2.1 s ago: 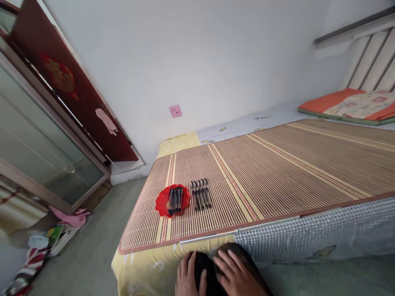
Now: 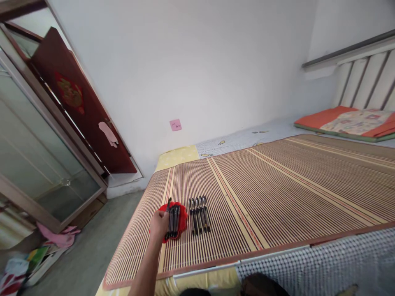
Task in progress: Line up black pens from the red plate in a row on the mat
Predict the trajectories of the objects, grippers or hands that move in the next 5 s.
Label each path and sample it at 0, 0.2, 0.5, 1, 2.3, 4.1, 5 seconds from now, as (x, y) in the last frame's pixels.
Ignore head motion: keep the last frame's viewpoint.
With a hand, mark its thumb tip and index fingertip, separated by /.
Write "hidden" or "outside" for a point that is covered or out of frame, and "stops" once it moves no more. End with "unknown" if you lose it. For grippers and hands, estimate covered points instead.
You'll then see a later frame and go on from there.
black pen barrel: (167, 211) (184, 213) (207, 207) (214, 209) (181, 205) (216, 294) outside
clear and black pen cap: (170, 201) (183, 200) (208, 192) (227, 181) (209, 197) (210, 201) (210, 201)
left hand: (169, 211)/(168, 217) (183, 212)/(186, 217) (208, 202)/(210, 207) (213, 203)/(216, 211) (179, 197)/(183, 198) (224, 293)/(218, 295) outside

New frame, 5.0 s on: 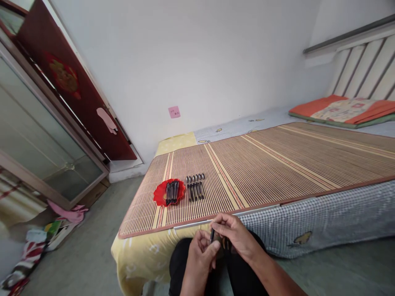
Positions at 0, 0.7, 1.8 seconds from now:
black pen barrel: (212, 244) (213, 251) (211, 233)
left hand: (217, 237)/(212, 243) (214, 237)/(219, 250) (224, 231)/(220, 236)
right hand: (211, 224)/(214, 229) (213, 224)/(213, 228) (222, 212)/(218, 215)

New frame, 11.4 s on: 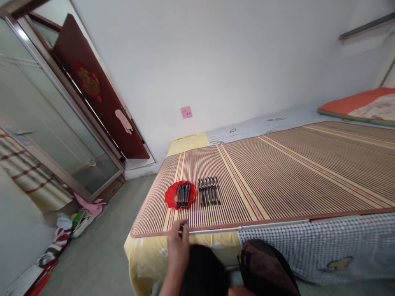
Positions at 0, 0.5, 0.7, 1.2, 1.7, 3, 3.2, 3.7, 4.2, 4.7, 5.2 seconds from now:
black pen barrel: (179, 197) (179, 197) (183, 201) (199, 217) (226, 272) (220, 249) (232, 234) (240, 234) (236, 226) (236, 226) (240, 228)
clear and black pen cap: hidden hidden hidden (206, 200) (230, 243) (235, 236) (237, 227) (230, 175) (219, 177) stops
left hand: (186, 223)/(189, 222) (183, 190)/(180, 192) unknown

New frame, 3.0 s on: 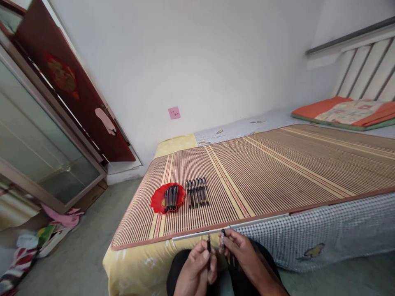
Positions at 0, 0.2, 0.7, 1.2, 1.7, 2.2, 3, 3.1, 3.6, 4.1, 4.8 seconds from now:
black pen barrel: (209, 253) (220, 237) (228, 235) (224, 227) (224, 227) (228, 228) (226, 226) (224, 226) (219, 229) stops
clear and black pen cap: (223, 238) (225, 228) (218, 176) (207, 178) stops
left hand: (208, 252)/(212, 253) (219, 234)/(225, 238) (224, 232)/(230, 234) (219, 226)/(224, 227) (221, 226)/(225, 227) (224, 231)/(227, 229) (222, 228)/(226, 227) (221, 227)/(225, 226) (217, 219)/(226, 229) (218, 219)/(225, 226) (217, 218)/(224, 224)
right hand: (221, 236)/(219, 240) (225, 235)/(222, 228) (218, 178)/(218, 180) (207, 179)/(208, 180) (211, 185)/(207, 176) (211, 186)/(206, 179) (210, 185)/(205, 176) (211, 183)/(207, 174) (212, 194)/(210, 193) (210, 195)/(212, 198) (210, 195)/(211, 199)

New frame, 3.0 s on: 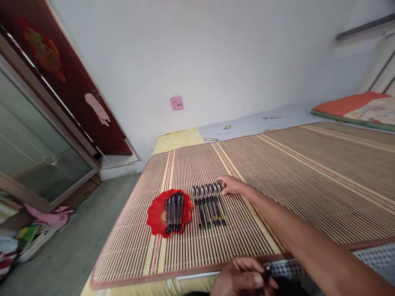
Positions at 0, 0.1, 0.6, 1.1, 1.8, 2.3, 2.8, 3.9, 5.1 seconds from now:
black pen barrel: (266, 276) (263, 276) (252, 277) (253, 275) (251, 275) (243, 265) (238, 260) (238, 266) (242, 259)
left hand: (260, 279)/(264, 276) (259, 279)/(263, 275) (247, 259)/(262, 278) (248, 259)/(261, 271) (248, 259)/(261, 270) (238, 245)/(245, 253) (239, 245)/(235, 249) (239, 245)/(242, 259) (241, 247)/(254, 262)
right hand: (222, 194)/(215, 180) (224, 191)/(218, 179) (229, 209)/(225, 206) (225, 209)/(228, 214) (225, 209)/(227, 214) (228, 205)/(229, 211) (237, 227)/(238, 236) (237, 229)/(239, 235) (241, 232)/(236, 231)

